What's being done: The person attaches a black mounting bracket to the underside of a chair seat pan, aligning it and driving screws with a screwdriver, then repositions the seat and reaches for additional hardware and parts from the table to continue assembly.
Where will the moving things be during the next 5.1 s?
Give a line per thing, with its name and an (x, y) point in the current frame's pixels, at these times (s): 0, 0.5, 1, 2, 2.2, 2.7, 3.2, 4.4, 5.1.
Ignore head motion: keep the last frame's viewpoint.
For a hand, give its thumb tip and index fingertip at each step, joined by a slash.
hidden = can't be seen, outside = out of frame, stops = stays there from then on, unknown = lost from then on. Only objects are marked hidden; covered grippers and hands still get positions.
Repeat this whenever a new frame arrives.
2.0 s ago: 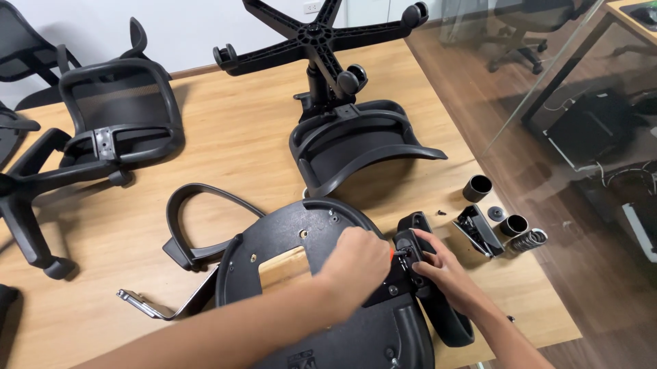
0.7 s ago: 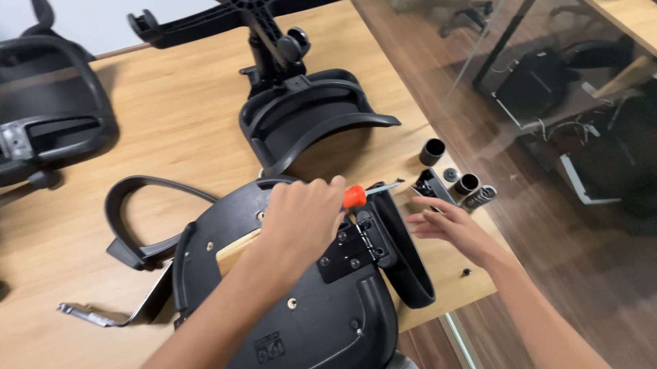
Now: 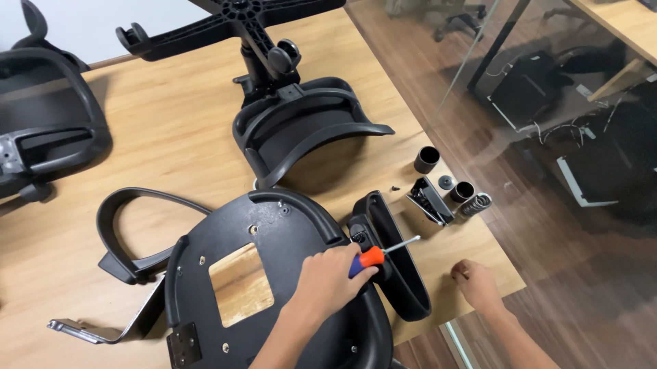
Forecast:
orange and blue screwdriver: (373, 256) (321, 269) (362, 268) (354, 258) (372, 266) (384, 267) (371, 255) (352, 259) (326, 282)
small black screw: (455, 275) (367, 253) hidden hidden hidden hidden hidden hidden hidden
left hand: (375, 272)/(356, 262) (324, 285)/(318, 268) (369, 278)/(361, 265) (361, 269)/(357, 252) (365, 273)/(369, 261) (371, 269)/(373, 264) (374, 266)/(371, 251) (360, 272)/(352, 253) (320, 299)/(326, 267)
right hand: (457, 274)/(455, 270) (376, 259)/(370, 247) (386, 267)/(384, 262) (401, 252)/(390, 248) (405, 256)/(395, 247) (395, 254)/(382, 259) (396, 254)/(384, 256) (399, 253)/(387, 252) (396, 252)/(387, 249)

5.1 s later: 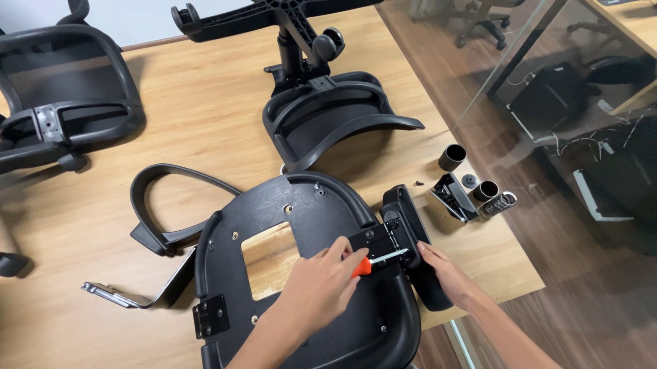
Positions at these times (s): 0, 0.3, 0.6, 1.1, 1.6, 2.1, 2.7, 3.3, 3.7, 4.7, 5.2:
orange and blue screwdriver: (362, 266) (364, 266) (363, 265) (363, 264) (363, 265) (367, 266) (384, 261) (405, 255) (401, 255) (391, 260) (386, 262)
left hand: (355, 283)/(362, 252) (352, 281)/(360, 254) (353, 281)/(361, 251) (352, 279)/(360, 254) (354, 282)/(361, 253) (356, 283)/(363, 255) (382, 257)/(380, 259) (427, 264)/(414, 231) (381, 272)/(405, 249) (375, 298)/(404, 266) (363, 286)/(379, 253)
right hand: (423, 247)/(412, 244) (422, 246)/(407, 248) (422, 246)/(405, 249) (423, 244)/(415, 241) (409, 244)/(413, 237) (410, 245)/(418, 238) (422, 242)/(404, 242) (421, 244)/(408, 240) (418, 242)/(401, 245) stops

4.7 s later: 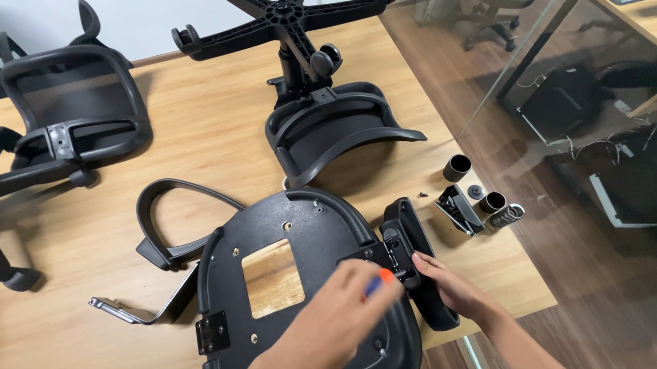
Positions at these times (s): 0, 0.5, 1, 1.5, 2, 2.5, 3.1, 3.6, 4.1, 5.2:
orange and blue screwdriver: (384, 278) (380, 279) (385, 277) (380, 279) (380, 277) (384, 280) (394, 285) (399, 290) (390, 284) (390, 280)
left hand: (368, 318)/(397, 285) (357, 304)/(373, 270) (384, 296)/(373, 259) (380, 299)/(365, 251) (386, 313)/(403, 246) (370, 319)/(410, 297) (374, 324)/(390, 305) (398, 333)/(439, 325) (365, 317)/(402, 300) (378, 313)/(392, 281)
right hand: (418, 255)/(403, 257) (417, 255)/(402, 260) (416, 254)/(401, 257) (417, 256)/(406, 254) (417, 254)/(401, 255) (415, 248)/(395, 264) (413, 241)/(396, 268) stops

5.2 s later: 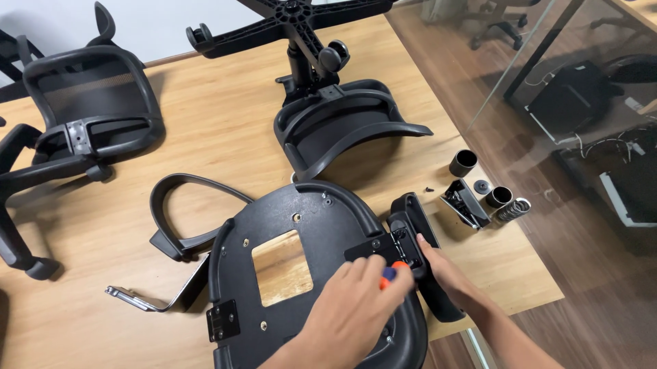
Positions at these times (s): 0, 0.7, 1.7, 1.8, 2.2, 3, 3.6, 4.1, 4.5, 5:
orange and blue screwdriver: (398, 270) (396, 271) (386, 270) (384, 268) (386, 279) (396, 280) (392, 268) (392, 261) (387, 266) (400, 263)
left hand: (386, 302)/(399, 271) (384, 313)/(419, 292) (401, 299)/(376, 244) (385, 277)/(367, 247) (367, 320)/(408, 310) (381, 323)/(405, 315) (367, 296)/(392, 284) (392, 275)/(380, 259) (402, 299)/(365, 234) (398, 313)/(438, 252)

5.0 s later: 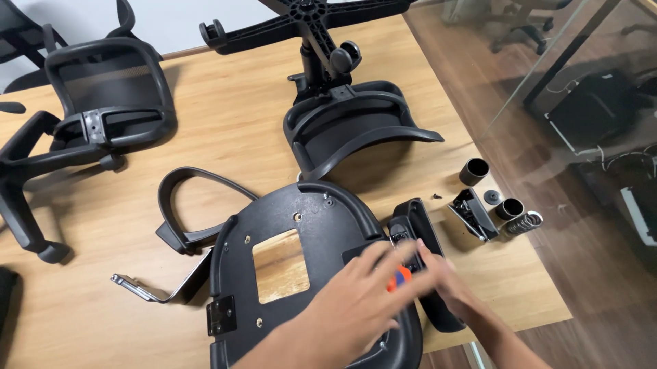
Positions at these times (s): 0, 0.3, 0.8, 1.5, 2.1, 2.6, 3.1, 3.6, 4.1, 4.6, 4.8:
orange and blue screwdriver: (401, 276) (399, 273) (390, 274) (407, 280) (384, 277) (383, 273) (392, 300) (380, 271) (380, 273) (379, 274) (341, 264)
left hand: (397, 326)/(442, 267) (385, 304)/(422, 279) (367, 324)/(403, 292) (385, 306)/(382, 290) (373, 295)/(363, 301) (383, 306)/(366, 273) (382, 299)/(377, 288) (383, 271)/(354, 290) (377, 313)/(375, 310) (368, 292)/(354, 281) (341, 273)/(323, 265)
right hand: (424, 245)/(409, 258) (421, 241)/(396, 258) (422, 242)/(402, 270) (419, 241)/(404, 272) (415, 237)/(403, 273) (415, 236)/(403, 273) (416, 234)/(396, 259) (414, 236)/(402, 273) (422, 241)/(404, 277) (421, 238)/(403, 265) (413, 239)/(403, 246)

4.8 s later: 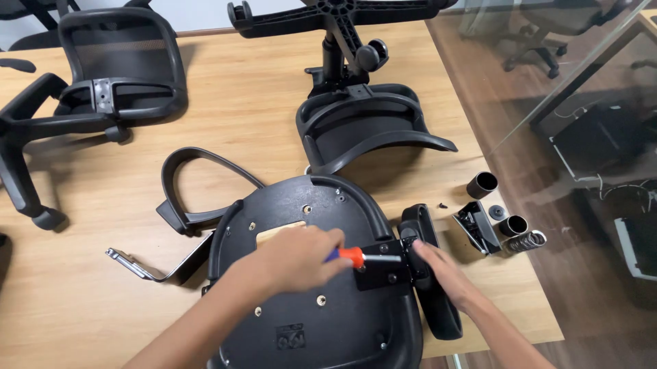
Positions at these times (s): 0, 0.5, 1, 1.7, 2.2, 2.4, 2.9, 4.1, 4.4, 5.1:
orange and blue screwdriver: (351, 256) (277, 244) (216, 271) (272, 263) (331, 242) (365, 225) (446, 182) (431, 189) stops
black chair seat pan: (317, 275) (310, 275) (303, 279) (305, 271) stops
left hand: (351, 265)/(332, 255) (275, 250)/(269, 248) (220, 273)/(220, 274) (277, 271)/(280, 256) (336, 251)/(335, 240) (369, 235)/(367, 220) (444, 195)/(441, 179) (431, 198)/(426, 188) stops
right hand: (420, 242)/(408, 247) (413, 237)/(417, 251) (395, 226)/(407, 208) (270, 263)/(274, 258) (392, 220)/(386, 219) (467, 210)/(471, 205) (482, 233)/(495, 221) (487, 225)/(487, 215) (481, 230)/(481, 225) (487, 221)/(490, 209)

